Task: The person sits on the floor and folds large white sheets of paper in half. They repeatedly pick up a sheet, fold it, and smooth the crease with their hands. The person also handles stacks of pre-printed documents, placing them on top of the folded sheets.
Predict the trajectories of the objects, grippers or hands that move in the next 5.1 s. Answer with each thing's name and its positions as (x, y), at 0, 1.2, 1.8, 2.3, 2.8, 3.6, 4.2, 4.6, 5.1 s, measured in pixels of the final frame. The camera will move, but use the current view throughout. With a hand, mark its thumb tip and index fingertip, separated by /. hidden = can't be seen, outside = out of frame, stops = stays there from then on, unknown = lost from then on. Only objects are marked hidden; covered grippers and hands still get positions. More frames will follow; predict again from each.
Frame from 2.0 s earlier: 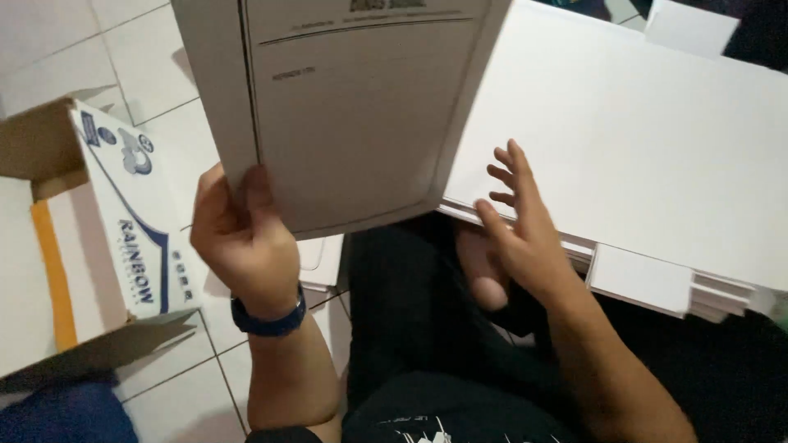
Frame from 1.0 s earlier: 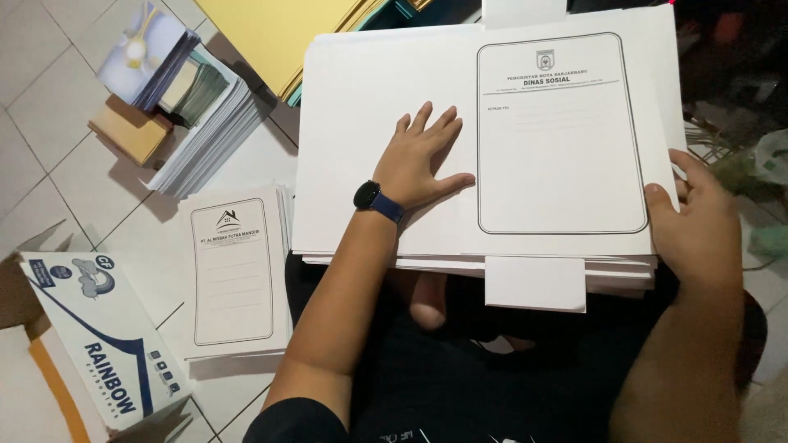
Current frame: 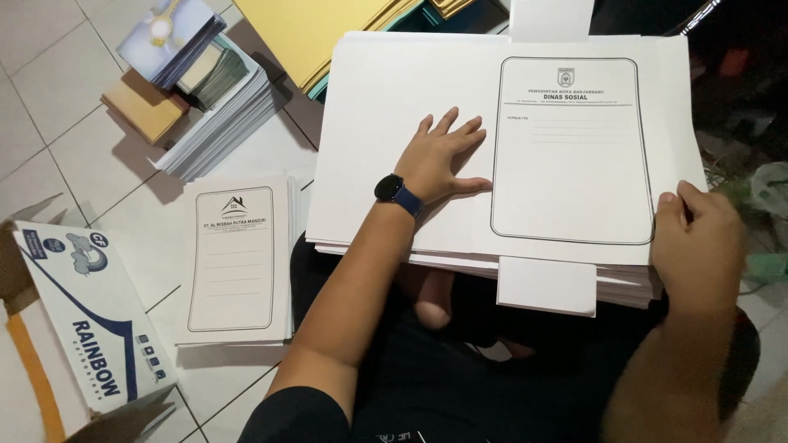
white Dinas Sosial printed folder: (570, 150) (582, 141) (560, 124) (494, 150) (499, 148) (505, 146) (485, 143) (487, 155) (491, 146)
left hand: (488, 188)/(484, 137) (485, 187)/(480, 135) (486, 151)/(483, 133) (222, 125)/(251, 66) (456, 125)/(470, 90) (477, 126)/(482, 96) (485, 137)/(487, 103) stops
right hand: (669, 201)/(676, 203) (679, 210)/(688, 170) (480, 228)/(475, 196) (447, 231)/(459, 190) (461, 226)/(466, 181) (502, 180)/(523, 146) (624, 191)/(668, 164) (615, 107)/(648, 72) (610, 190)/(649, 155)

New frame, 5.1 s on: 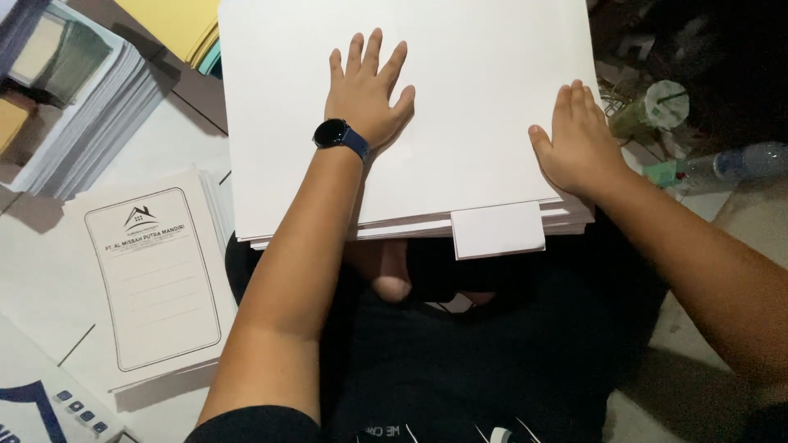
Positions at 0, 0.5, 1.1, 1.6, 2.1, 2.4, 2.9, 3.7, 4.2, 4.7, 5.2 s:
white Dinas Sosial printed folder: (412, 98) (414, 108) (414, 63) (420, 104) (417, 99) (430, 91) stops
white PT. Al Misbah printed folder: (153, 278) (153, 278) (153, 278) (153, 278) (153, 278) (153, 278) (153, 278) (157, 264) (160, 257) (154, 255) (43, 251)
left hand: (408, 87)/(403, 44) (408, 83)/(401, 40) (433, 135)/(419, 97) (423, 10)/outside (447, 94)/(437, 52) (416, 193)/(416, 162) (167, 280)/(147, 276) (116, 320)/(96, 324) (127, 316)/(124, 315) (129, 323)/(95, 313) outside
right hand: (534, 123)/(563, 83) (526, 7)/outside (530, 120)/(567, 77) (534, 118)/(570, 77) (534, 119)/(569, 78) (489, 143)/(513, 100) (215, 336)/(201, 279) (222, 357)/(199, 328) (225, 354)/(199, 327) (226, 352)/(202, 325) (318, 209)/(276, 203)

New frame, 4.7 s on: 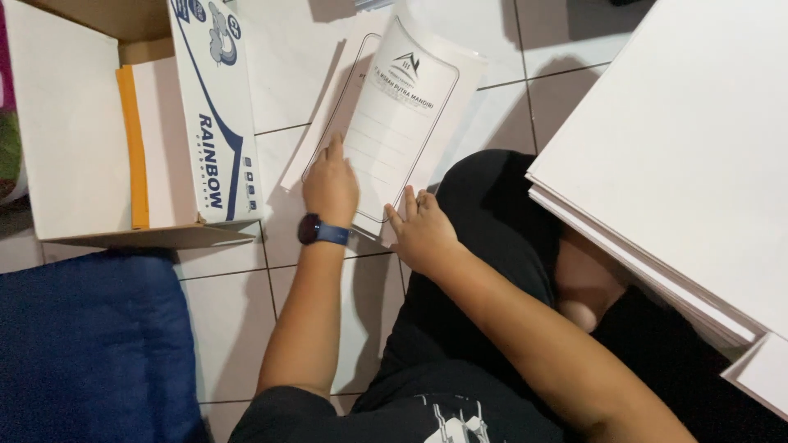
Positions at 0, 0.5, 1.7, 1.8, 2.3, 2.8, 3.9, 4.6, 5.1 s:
white PT. Al Misbah printed folder: (400, 123) (380, 66) outside outside outside outside outside outside outside
left hand: (345, 163)/(331, 135) (266, 172)/(249, 138) (786, 251)/outside (785, 254)/outside (776, 255)/outside outside (786, 150)/outside outside outside
right hand: (393, 248)/(388, 209) (618, 217)/(603, 185) outside outside outside outside (754, 242)/outside outside outside

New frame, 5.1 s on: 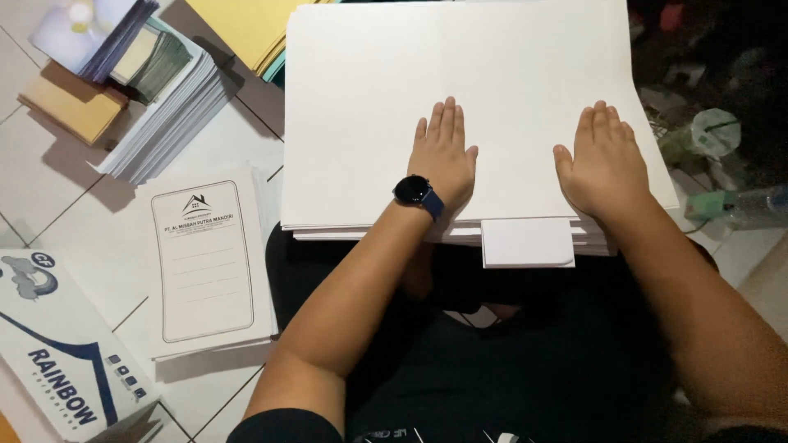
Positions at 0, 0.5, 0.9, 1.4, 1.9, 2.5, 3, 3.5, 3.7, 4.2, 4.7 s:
white PT. Al Misbah printed folder: (465, 111) (455, 117) (458, 114) (458, 113) (452, 117) (446, 124) (455, 116) (390, 143) stops
left hand: (473, 143)/(457, 107) (467, 26)/outside (472, 162)/(461, 124) (427, 167)/(414, 134) (439, 168)/(419, 133) (459, 47)/(434, 22) (459, 132)/(453, 96) (254, 250)/(253, 234) (201, 279)/(170, 275) (195, 287)/(149, 300) (155, 298)/(138, 303)
right hand: (557, 146)/(588, 113) (558, 146)/(587, 106) (554, 151)/(585, 111) (412, 115)/(422, 78) (528, 73)/(551, 42) (555, 148)/(597, 117) (549, 154)/(595, 116) (310, 260)/(334, 196) (237, 327)/(233, 270) (238, 345)/(244, 306) (228, 344)/(237, 309)

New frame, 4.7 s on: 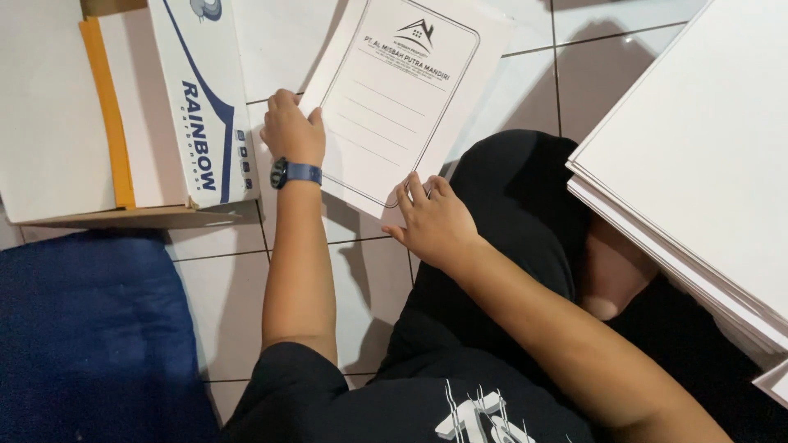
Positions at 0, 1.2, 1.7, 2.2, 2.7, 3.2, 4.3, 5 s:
white PT. Al Misbah printed folder: (394, 101) outside outside outside outside outside outside outside
left hand: (316, 113)/(298, 107) outside outside outside outside outside outside outside
right hand: (382, 228)/(400, 192) outside outside outside outside outside outside outside

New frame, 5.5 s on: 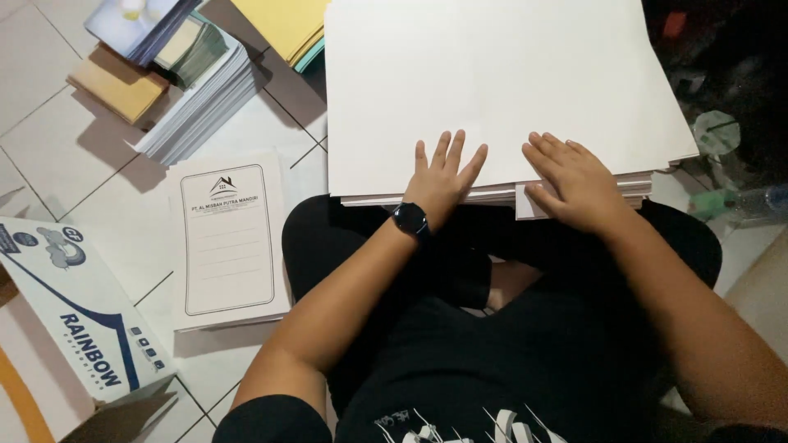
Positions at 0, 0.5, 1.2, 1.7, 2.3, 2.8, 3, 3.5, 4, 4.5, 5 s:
left hand: (463, 186)/(484, 145) (451, 147)/(464, 124) (449, 144)/(463, 113) (445, 159)/(458, 136) (439, 177)/(455, 154) (451, 194)/(464, 145) (500, 171)/(461, 145) (474, 9)/outside (455, 98)/(453, 71) (424, 135)/(421, 112) (448, 141)/(440, 104)
right hand: (522, 190)/(519, 147) (504, 188)/(510, 127) (502, 184)/(508, 121) (482, 186)/(499, 149) (442, 87)/(458, 56) (490, 73)/(497, 45) (572, 116)/(598, 89) (593, 137)/(632, 103) (575, 118)/(606, 92) (601, 121)/(618, 96) (457, 64)/(460, 33)

